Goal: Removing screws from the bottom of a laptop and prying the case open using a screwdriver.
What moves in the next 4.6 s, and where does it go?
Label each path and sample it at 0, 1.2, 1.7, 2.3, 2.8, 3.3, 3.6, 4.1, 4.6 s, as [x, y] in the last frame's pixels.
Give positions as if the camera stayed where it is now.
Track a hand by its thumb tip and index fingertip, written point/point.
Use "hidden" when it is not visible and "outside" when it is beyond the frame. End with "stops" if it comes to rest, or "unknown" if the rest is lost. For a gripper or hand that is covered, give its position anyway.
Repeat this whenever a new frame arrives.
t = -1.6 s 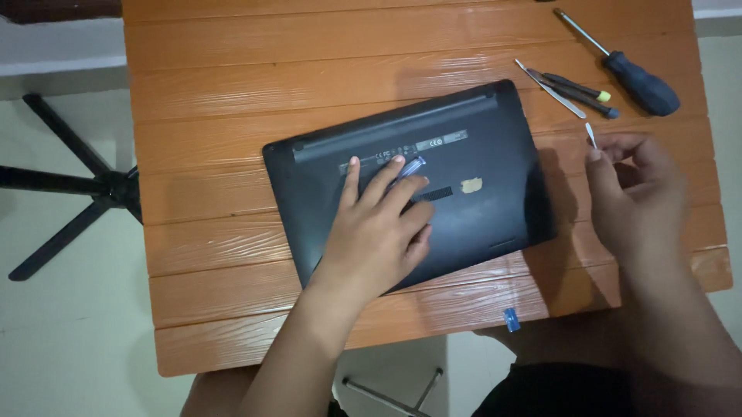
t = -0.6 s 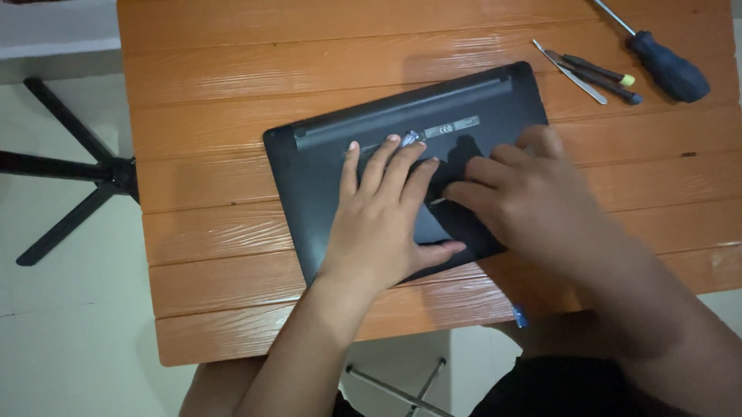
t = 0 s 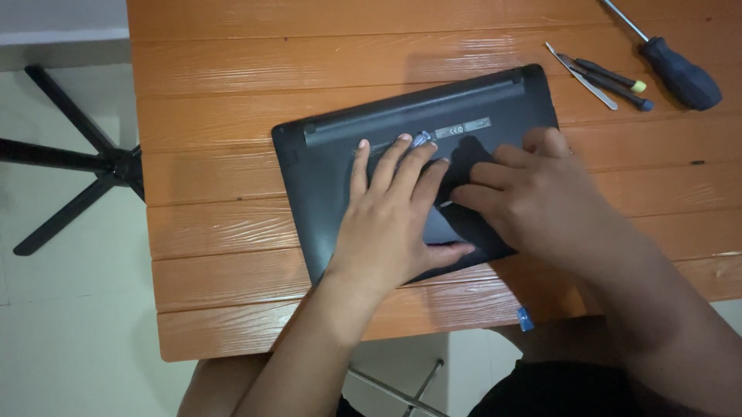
small screwdriver with clear blue handle: [448, 203] [451, 206] [453, 207] [451, 206] [555, 172] [587, 233] [587, 230] [570, 225] [572, 227]
left hand: [469, 249]/[442, 164] [429, 211]/[434, 213] [435, 207]/[433, 215] [436, 214]/[438, 206] [434, 217]/[438, 206] [461, 242]/[439, 198] [459, 243]/[435, 201] [464, 239]/[438, 200] [465, 240]/[438, 199]
right hand: [481, 185]/[467, 198] [468, 197]/[469, 205] [464, 199]/[464, 207] [461, 198]/[483, 217] [565, 184]/[565, 176] [602, 238]/[593, 223] [607, 229]/[590, 228] [600, 237]/[582, 229] [579, 232]/[577, 219]

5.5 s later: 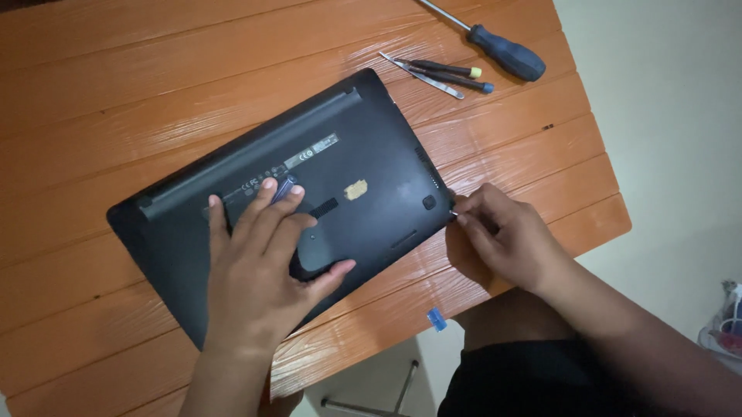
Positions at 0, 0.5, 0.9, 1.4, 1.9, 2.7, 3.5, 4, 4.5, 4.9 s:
black laptop: [286, 215] [286, 215] [286, 215] [286, 215] [303, 221] [287, 192] [271, 203] [277, 207] [320, 232] [319, 240]
small screwdriver with clear blue handle: [456, 214] [452, 170] [448, 127] [442, 60] stops
thin screwdriver with translucent purple handle: [282, 189] [284, 191] [286, 190] [270, 187] [399, 161] [386, 133] [402, 106] [386, 91] [384, 137] [391, 131]
left hand: [352, 262]/[312, 228] [350, 266]/[313, 228] [353, 268]/[317, 229] [320, 250]/[288, 245] [229, 221]/[174, 169] [233, 230]/[193, 248] [182, 221]/[72, 192] [173, 227]/[106, 219] [235, 266]/[182, 237] [358, 248]/[303, 186]
right hand: [464, 216]/[461, 215] [505, 171]/[497, 189] [430, 28]/[426, 28] [309, 163]/[273, 136] [420, 182]/[415, 166] [390, 181]/[389, 175] [405, 144]/[410, 140] [400, 111]/[405, 103] [399, 112]/[408, 107] [392, 107]/[390, 129]

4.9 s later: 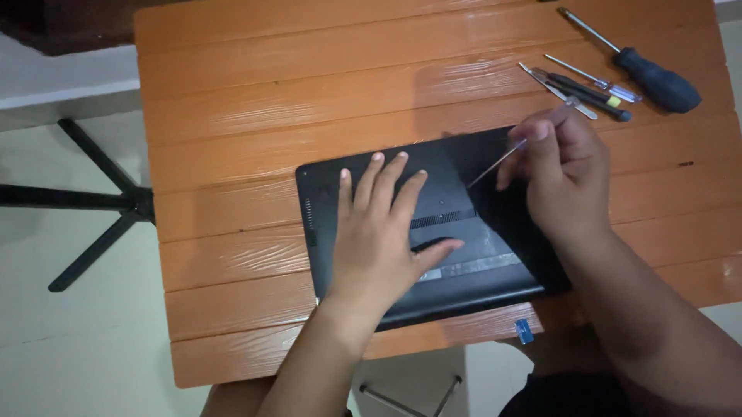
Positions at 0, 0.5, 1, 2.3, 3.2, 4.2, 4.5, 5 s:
thin screwdriver with translucent purple handle: [524, 141] [496, 157] [461, 181] [455, 190] [462, 190] [461, 188] [460, 188] [462, 182]
left hand: [459, 245]/[422, 178] [453, 239]/[419, 178] [451, 203]/[459, 202] [467, 204]/[450, 194] [464, 200]/[448, 198] [452, 196]/[447, 209] [457, 199]/[455, 196] [459, 201]/[463, 184]
right hand: [536, 119]/[521, 139] [507, 148]/[486, 155] [454, 194]/[439, 152] [448, 205]/[453, 193] [445, 195]/[455, 185] [459, 209]/[435, 183] [439, 197]/[464, 180] [450, 193]/[457, 171]

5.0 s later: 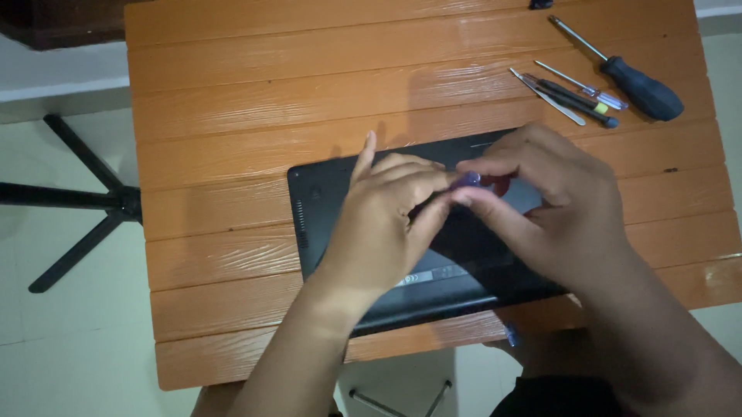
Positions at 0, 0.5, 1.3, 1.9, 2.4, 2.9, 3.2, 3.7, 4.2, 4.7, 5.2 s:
black laptop: [428, 229] [428, 229] [428, 229] [428, 229] [428, 229] [428, 229] [431, 244] [417, 253] stops
thin screwdriver with translucent purple handle: [463, 182] [447, 208] [465, 199] [461, 191] [465, 182] [478, 203] [472, 206] [465, 209] [460, 211] [463, 218] hidden
left hand: [459, 201]/[463, 185] [449, 216]/[466, 205] [468, 204]/[462, 201] [466, 199]/[445, 197] [465, 195]/[446, 194] [468, 218]/[451, 201] [440, 250]/[384, 161] [442, 246]/[388, 166] [447, 226]/[452, 226] [448, 217]/[464, 216] [411, 206]/[439, 190]
right hand: [451, 193]/[458, 171] [446, 217]/[427, 198] [432, 206]/[462, 182] [437, 197]/[438, 182] [449, 188]/[452, 175] [459, 208]/[476, 199] [466, 208]/[510, 229] [537, 212]/[514, 225] [515, 216]/[501, 222] [468, 236]/[524, 246] [576, 231]/[492, 209]

